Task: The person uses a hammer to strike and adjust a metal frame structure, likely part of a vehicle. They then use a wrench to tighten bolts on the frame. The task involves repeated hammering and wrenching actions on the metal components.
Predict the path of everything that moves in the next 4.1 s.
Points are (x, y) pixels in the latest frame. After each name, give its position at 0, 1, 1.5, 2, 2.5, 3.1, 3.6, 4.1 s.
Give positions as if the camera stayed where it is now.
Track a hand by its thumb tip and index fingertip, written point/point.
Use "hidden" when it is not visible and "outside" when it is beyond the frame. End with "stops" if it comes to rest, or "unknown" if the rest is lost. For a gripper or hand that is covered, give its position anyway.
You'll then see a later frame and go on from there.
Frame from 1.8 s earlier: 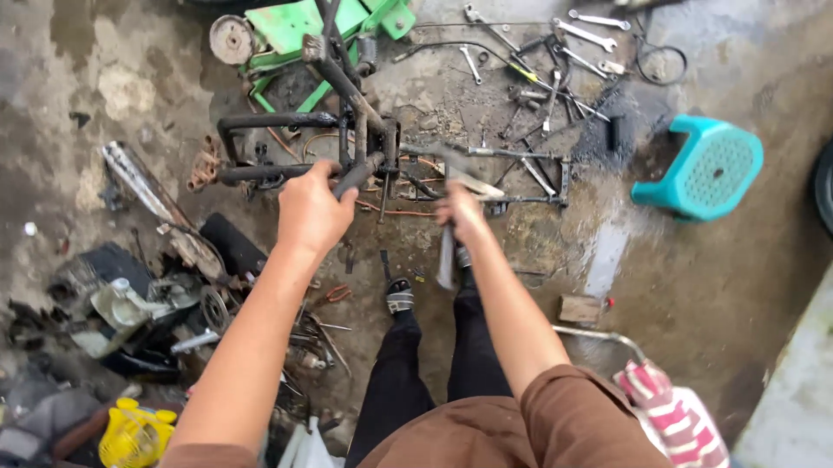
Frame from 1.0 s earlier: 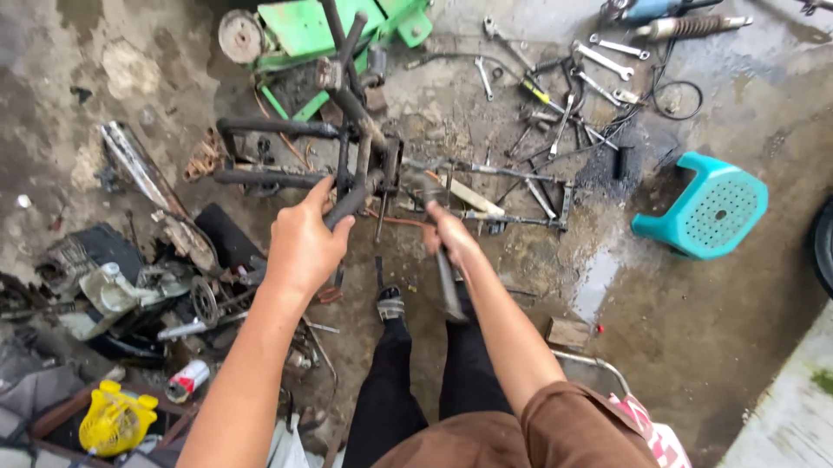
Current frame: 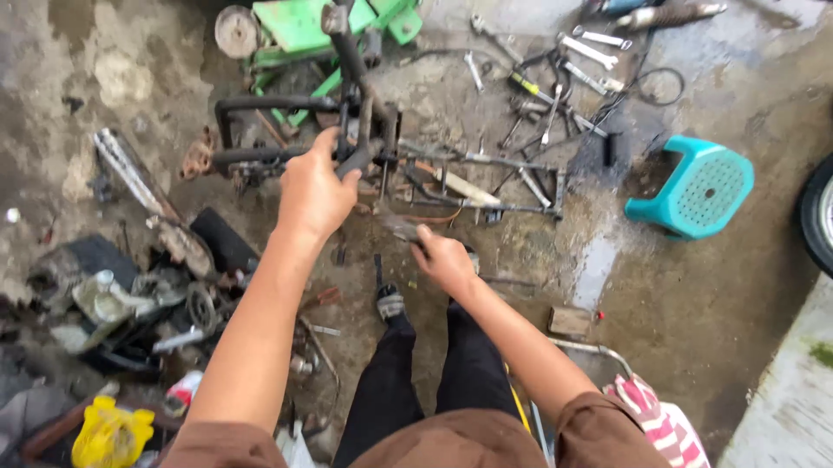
claw hammer: (419, 239) (427, 276) (429, 252) (424, 253) (399, 251) (453, 237) (406, 255) (447, 230)
rusty motorcycle center stand: (362, 104) (355, 114) (357, 114) (353, 113) (355, 122) (352, 120) (321, 166) (317, 177)
left hand: (358, 176)/(339, 138) (345, 182)/(331, 160) (337, 169)/(331, 159) (336, 169)/(332, 157) (333, 173)/(331, 163) (348, 184)/(336, 169) (339, 236)/(331, 256) (336, 241)/(345, 259)
right hand: (413, 248)/(422, 244) (416, 273)/(420, 279) (423, 235)/(418, 235) (424, 248)/(417, 240) (399, 255)/(403, 248) (447, 243)/(446, 243) (408, 257)/(414, 248) (447, 230)/(440, 245)

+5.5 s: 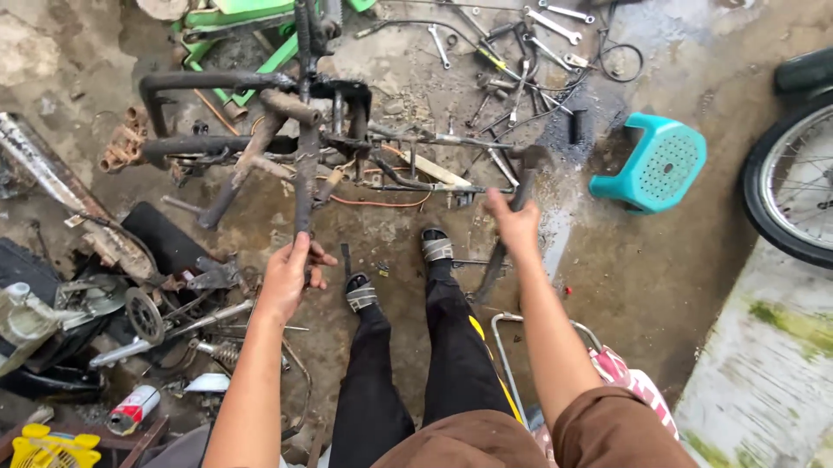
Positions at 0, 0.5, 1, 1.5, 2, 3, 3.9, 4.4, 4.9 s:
claw hammer: (513, 214) (493, 249) (408, 230) (420, 220) (419, 220) (413, 219) (407, 300) (551, 459) (673, 392)
rusty motorcycle center stand: (280, 166) (280, 155) (283, 161) (285, 173) (295, 180) (282, 220) (249, 300) (318, 297) (543, 305)
left hand: (304, 231)/(321, 251) (307, 229)/(316, 228) (314, 234)/(326, 239) (322, 232)/(336, 226) (330, 220)/(347, 215) (301, 274)/(318, 269) (236, 410)/(274, 400) outside (504, 410)/(503, 388)
right hand: (490, 190)/(500, 202) (495, 223)/(475, 239) (406, 210)/(393, 224) (421, 207)/(408, 220) (418, 204)/(406, 218) (389, 221)/(399, 219) (362, 327)/(392, 284) (479, 456)/(535, 421) (661, 339)/(672, 353)

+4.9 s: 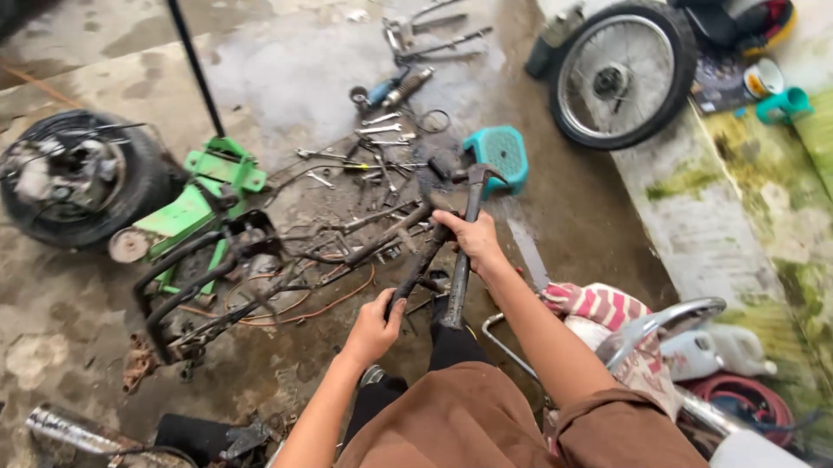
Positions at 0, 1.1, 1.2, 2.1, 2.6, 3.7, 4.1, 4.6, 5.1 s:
claw hammer: (469, 234) (495, 225) (495, 225) (440, 254) (339, 259) (271, 241) (272, 233) (269, 232) (278, 238)
rusty motorcycle center stand: (410, 250) (465, 217) stops
black motorcycle frame: (254, 266) (254, 266) (254, 266) (254, 266) (277, 255) (272, 251) stops
left hand: (403, 302)/(404, 297) (403, 302)/(398, 310) (406, 298)/(399, 304) (281, 260)/(262, 252) (261, 283)/(249, 289) (257, 280)/(240, 286) stops
right hand: (433, 212)/(457, 218) (485, 230)/(490, 224) (489, 229)/(491, 225) (425, 242)/(428, 254) (333, 258)/(335, 266) (264, 245)/(273, 245) (266, 239)/(274, 242) (263, 235)/(271, 240) (268, 240)/(279, 247)

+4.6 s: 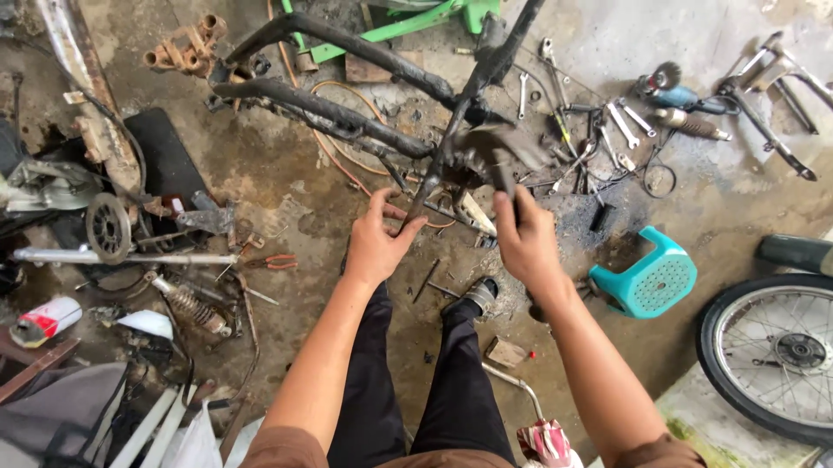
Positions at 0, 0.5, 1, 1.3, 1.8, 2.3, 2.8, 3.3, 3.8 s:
claw hammer: (509, 202) (523, 219) (537, 237) (538, 230) (538, 228) (541, 232) (521, 216) (505, 196) (557, 157)
right hand: (500, 197)/(497, 211) (494, 204)/(490, 221) (485, 210)/(483, 227) (489, 203)/(484, 225) (483, 216)/(480, 229) (512, 215)/(493, 230) (506, 207)/(493, 221) (494, 201)/(510, 197) (560, 153)/(549, 164)

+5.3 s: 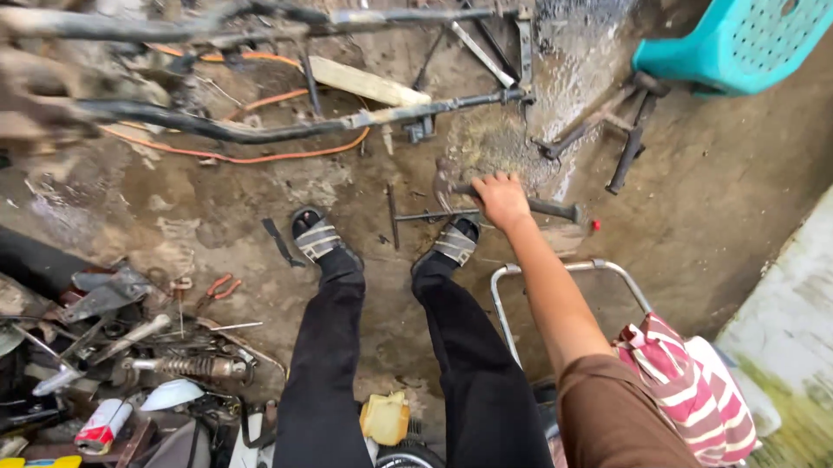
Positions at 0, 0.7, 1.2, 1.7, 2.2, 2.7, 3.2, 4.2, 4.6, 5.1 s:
claw hammer: (508, 200) (495, 158) stops
black motorcycle frame: hidden hidden (59, 74) (73, 116) (70, 104) (231, 109) stops
silver offset ring wrench: outside outside outside outside outside outside outside outside (152, 170) (166, 68)
small dark metal ring: hidden (486, 217) (539, 188) (471, 127) (622, 113) (807, 3) hidden hidden hidden hidden
right hand: (477, 196)/(474, 180) (479, 221)/(479, 213) (520, 182)/(526, 181) (457, 126)/(463, 127) (597, 118)/(601, 121) outside outside outside (179, 201)/(246, 217) (138, 115)/(184, 144)

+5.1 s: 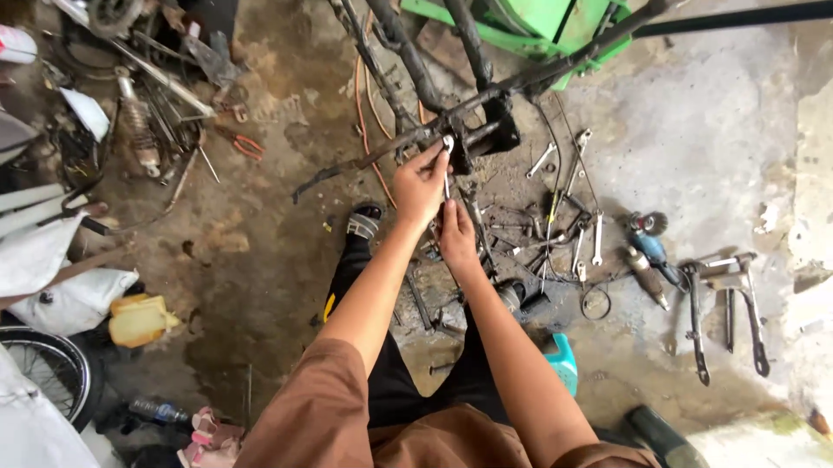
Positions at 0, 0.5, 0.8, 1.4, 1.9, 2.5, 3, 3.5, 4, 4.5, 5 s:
black motorcycle frame: (449, 126) (470, 116) (517, 88) (418, 132) (429, 137) stops
silver offset ring wrench: (446, 175) (437, 179) (432, 180) (421, 184) (429, 189) (421, 187) stops
left hand: (444, 154)/(439, 140) (466, 152)/(457, 146) (487, 80)/(456, 110) (389, 142)/(370, 165) (412, 152)/(368, 166) (411, 150)/(369, 162) (409, 154)/(370, 161) (412, 150)/(371, 161) (410, 156)/(369, 164) stops
right hand: (449, 202)/(436, 207) (447, 196)/(434, 197) (506, 261)/(492, 267) (423, 213)/(423, 219) (431, 214)/(426, 229) (429, 218)/(422, 235) (428, 219)/(425, 233) (429, 215)/(428, 233) (430, 218)/(434, 236) (429, 219)/(434, 237) (430, 207)/(432, 233)

